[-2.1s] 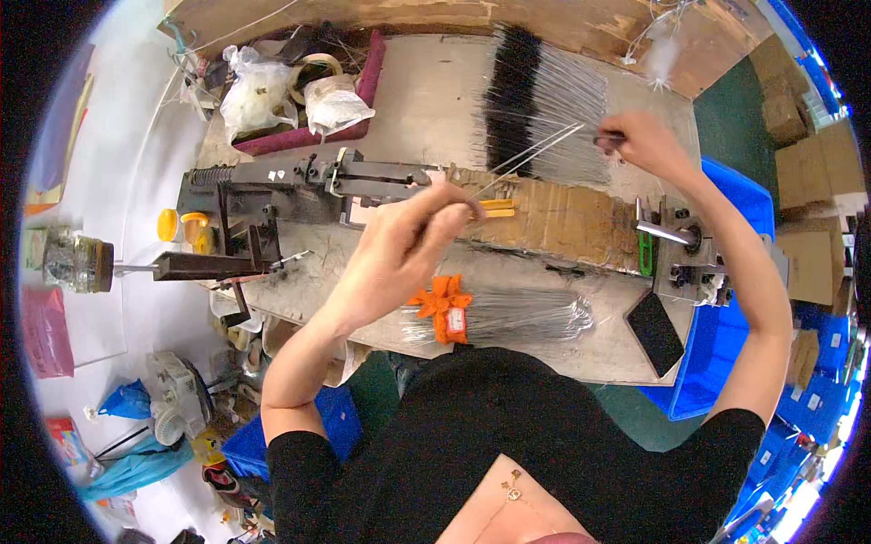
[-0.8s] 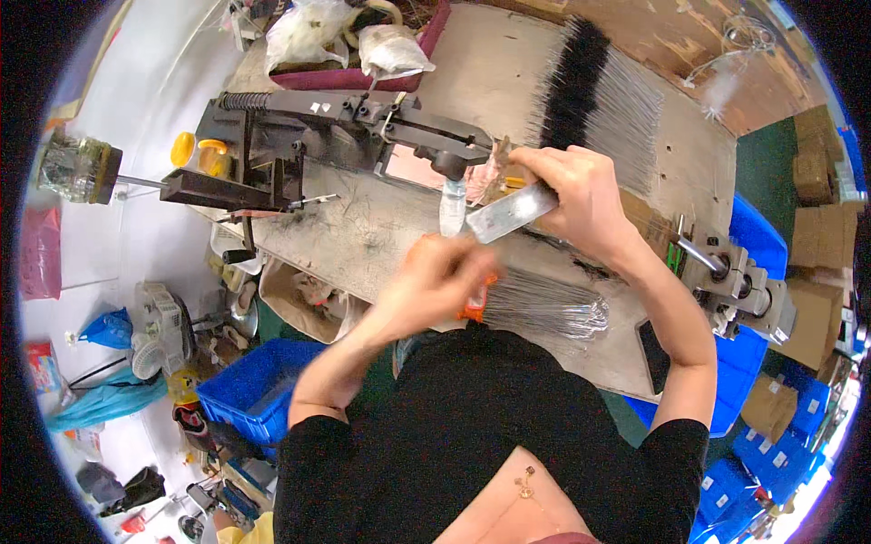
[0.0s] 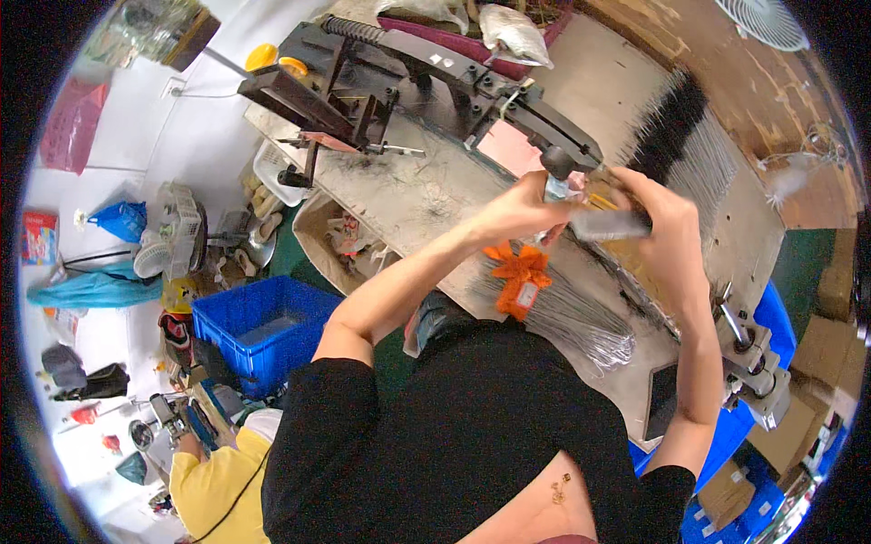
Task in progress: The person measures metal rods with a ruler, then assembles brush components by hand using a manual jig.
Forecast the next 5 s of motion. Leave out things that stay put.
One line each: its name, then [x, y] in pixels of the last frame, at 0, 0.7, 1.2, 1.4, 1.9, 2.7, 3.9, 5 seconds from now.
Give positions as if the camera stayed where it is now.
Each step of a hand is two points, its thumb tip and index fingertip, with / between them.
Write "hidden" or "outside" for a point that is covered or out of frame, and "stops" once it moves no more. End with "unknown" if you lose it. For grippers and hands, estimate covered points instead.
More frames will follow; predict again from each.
flat steel ruler: [610, 224] [617, 249] [708, 348] [659, 198] [663, 193] [646, 199] [604, 377] [763, 438]
yellow grooved bristle holder: [603, 201] [622, 229] [665, 320] [640, 199] [637, 204] [629, 198] [628, 202] [617, 213]
white-wrapped clamp lever: [555, 197] [560, 199] [560, 199] [560, 199] [560, 199] hidden hidden [561, 214]
left hand: [581, 208]/[578, 206] [415, 156]/[426, 165] [650, 216]/[651, 231] [620, 193]/[621, 210] [628, 163]/[647, 197] [601, 144]/[637, 181] [606, 173]/[636, 199] [582, 233]/[576, 230]
right hand: [625, 213]/[616, 180] [652, 265]/[650, 239] [702, 362]/[699, 317] [684, 232]/[675, 186] [667, 222]/[661, 203] [676, 232]/[675, 209] [615, 387]/[624, 380] [762, 395]/[753, 390]

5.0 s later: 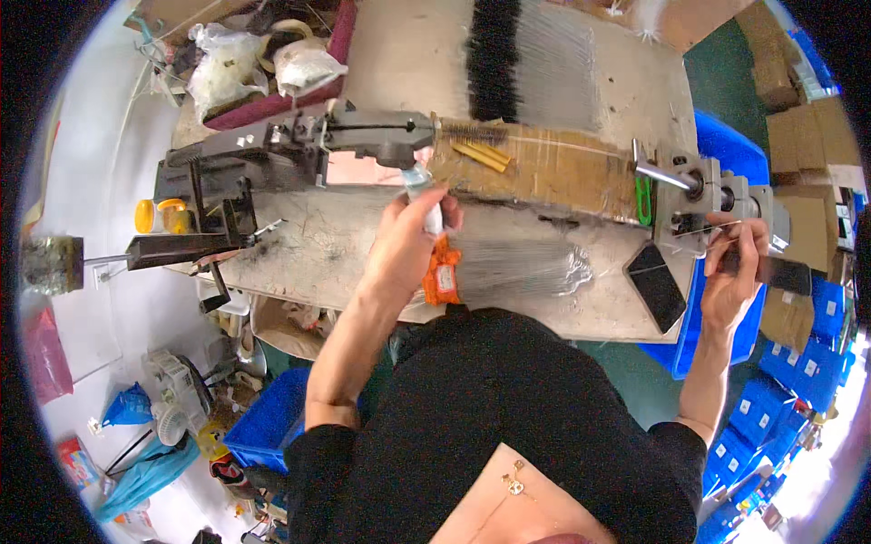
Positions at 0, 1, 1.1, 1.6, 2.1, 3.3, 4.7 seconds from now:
flat steel ruler: [776, 272] [607, 130] [612, 165] [612, 72] [505, 214] [463, 179] [513, 110]
yellow grooved bristle holder: [480, 154] [480, 154] [480, 154] [480, 154] [480, 154] [480, 154] [482, 116]
white-wrapped clamp lever: [425, 197] hidden hidden [390, 184] hidden [413, 182] [410, 191]
wire brush rod: [533, 140] [550, 140] [546, 172] [542, 67] hidden hidden hidden
wire brush rod: hidden [490, 131] [479, 100] [484, 120] [487, 135] hidden [517, 148]
left hand: [452, 201]/[451, 200] [465, 144]/[460, 142] [417, 135]/[413, 130] [568, 136]/[543, 140] [450, 180]/[455, 168] [445, 196]/[435, 185] [451, 141]/[471, 152]
right hand: [745, 229]/[732, 230] [616, 149]/[613, 141] [623, 172]/[614, 164] [603, 80]/[600, 73] [526, 182]/[504, 138] [469, 160]/[449, 133] [542, 127]/[524, 94]

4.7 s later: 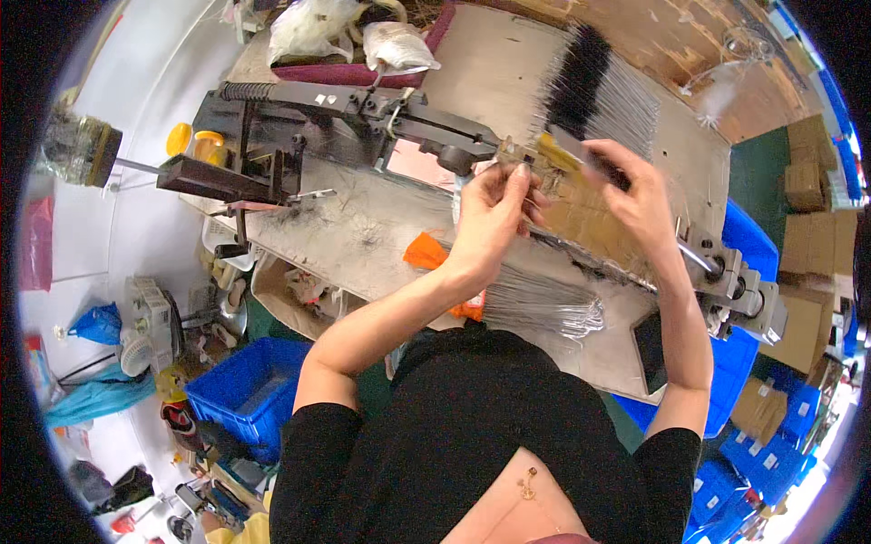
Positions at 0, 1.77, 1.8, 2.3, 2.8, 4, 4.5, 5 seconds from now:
flat steel ruler: [585, 155] [555, 166] [568, 161] [590, 278] [578, 353] [736, 239] [651, 155] [541, 227]
yellow grooved bristle holder: [558, 151] [532, 163] [533, 162] [534, 165] [542, 184] stops
wire brush rod: [596, 207] [596, 207] [596, 207] [596, 207] [596, 207] [588, 191] [594, 137] hidden
wire brush rod: hidden hidden hidden hidden hidden [584, 285] [648, 192] [534, 163]
left hand: [523, 165]/[536, 181] [483, 131]/[537, 149] [481, 130]/[536, 148] [468, 120]/[536, 157] [466, 222]/[494, 229] [570, 275]/[584, 266] [630, 195]/[612, 192] [509, 174]/[507, 163]
right hand: [606, 178]/[599, 144] [599, 190]/[594, 164] [601, 191]/[597, 162] [622, 266]/[617, 236] [588, 353]/[586, 338] [690, 211]/[687, 192] [661, 171]/[658, 168] [563, 215]/[549, 168]

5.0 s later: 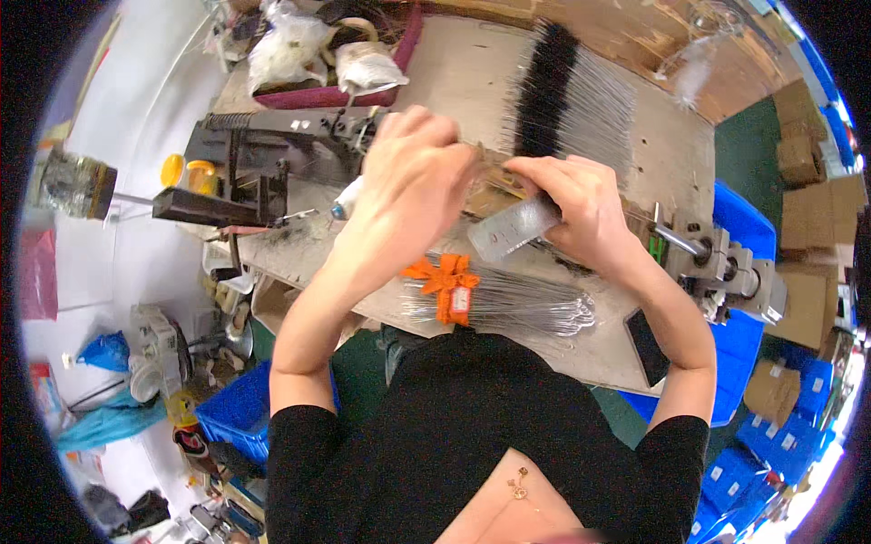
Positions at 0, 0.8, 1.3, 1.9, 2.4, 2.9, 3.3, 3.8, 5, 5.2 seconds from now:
flat steel ruler: [514, 227] [501, 168] [526, 257] [522, 217] [625, 206] [534, 147] [505, 173] [521, 168] [583, 288] [591, 341]
yellow grooved bristle holder: [509, 182] [511, 191] [512, 195] [513, 197] [569, 211] [519, 173] [499, 158] [505, 169] [498, 166] [508, 168]
white-wrapped clamp lever: [348, 199] [460, 218] [439, 214] stops
wire brush rod: [495, 165] [530, 188] hidden hidden [562, 189] stops
left hand: [475, 178]/[473, 168] [469, 186]/[496, 196] [307, 220]/[324, 222] [413, 204]/[428, 220] [507, 170]/[518, 185] [491, 163]/[512, 180] [441, 134]/[500, 147] [444, 141]/[504, 154] [425, 135]/[501, 158] [461, 155]/[511, 164]
right hand: [537, 213]/[515, 168] [509, 179]/[488, 160] [545, 233]/[528, 203] [553, 227]/[545, 197] [625, 233]/[616, 197] [532, 165]/[526, 156] [548, 200]/[533, 171] [570, 182]/[553, 160] [619, 269]/[610, 231] [606, 341]/[597, 329]

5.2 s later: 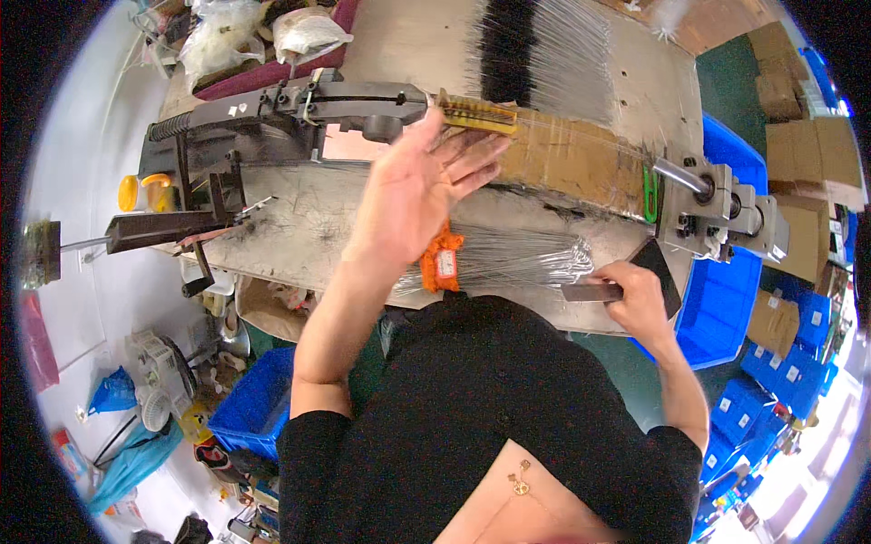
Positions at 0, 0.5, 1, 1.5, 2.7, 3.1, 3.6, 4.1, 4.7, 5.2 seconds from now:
flat steel ruler: [592, 291] [581, 302] [663, 266] [669, 137] [460, 170] [461, 135] [518, 245] [523, 162] [545, 83] [510, 90]
yellow grooved bristle holder: [479, 116] [490, 134] [490, 134] [490, 134] [490, 134] [490, 134] [490, 134] [516, 143] [519, 88] [495, 119]
wire brush rod: hidden hidden hidden [553, 248] [444, 116] hidden hidden hidden [543, 133] [543, 133]
left hand: [423, 107]/[483, 111] [198, 281]/[204, 291] [404, 212]/[393, 192] [519, 217]/[538, 223] [458, 226]/[465, 233] [372, 139]/[427, 138] [327, 198]/[341, 193] [273, 209]/[288, 213] [462, 114]/[482, 131] [459, 99]/[498, 122]
right hand: [608, 290]/[597, 278] [575, 310]/[578, 292] [632, 260]/[630, 261] [620, 148]/[616, 118] [481, 151]/[454, 112] [465, 144]/[450, 115] [520, 196]/[492, 173] [566, 167]/[549, 142] [583, 116]/[561, 75] [517, 105]/[506, 98]

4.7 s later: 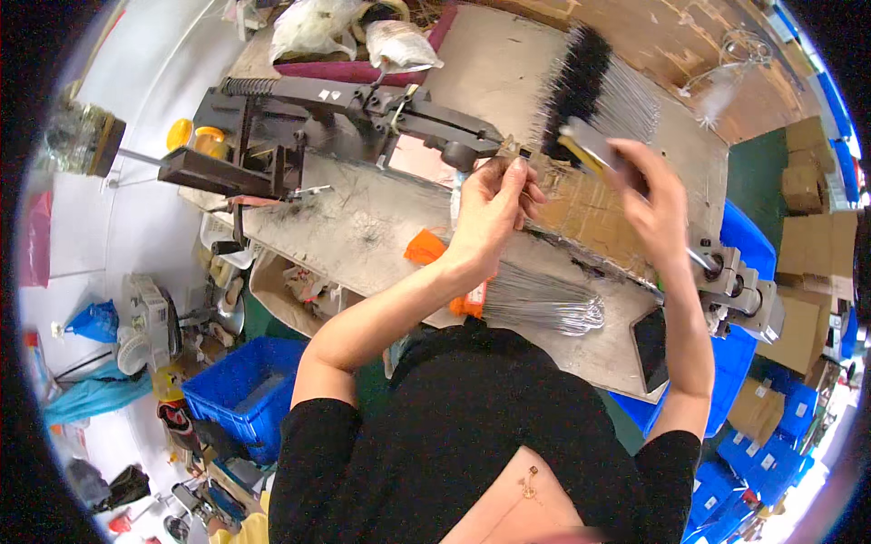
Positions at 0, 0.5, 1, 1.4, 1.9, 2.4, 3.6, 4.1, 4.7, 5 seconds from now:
flat steel ruler: [599, 150] [568, 149] [538, 163] [545, 160] [589, 231] [563, 355] [760, 306] [633, 217] [657, 203] [533, 214]
yellow grooved bristle holder: [578, 150] [553, 172] [538, 163] [533, 163] [534, 158] [538, 169] [532, 186] stops
white-wrapped clamp lever: [457, 199] [457, 199] hidden hidden hidden hidden [500, 202] [411, 169] [411, 169] hidden
wire brush rod: [596, 207] [596, 207] [596, 207] [596, 207] [596, 207] [596, 207] [596, 207] [586, 183] hidden hidden
wire brush rod: hidden hidden hidden hidden hidden hidden hidden [538, 193] [616, 204] [526, 157]
left hand: [525, 160]/[537, 179] [528, 147]/[552, 175] [472, 126]/[534, 149] [478, 127]/[536, 149] [470, 124]/[535, 148] [495, 148]/[543, 163] [495, 204]/[500, 207] [532, 208]/[543, 211] [593, 192]/[563, 185] [510, 164]/[505, 139]
right hand: [624, 185]/[613, 145] [571, 163]/[563, 155] [584, 187]/[575, 165] [593, 181]/[585, 162] [624, 222]/[620, 189] [575, 359]/[576, 343] [724, 249]/[728, 234] [650, 219]/[650, 199] [645, 209]/[641, 182] [556, 204]/[543, 158]

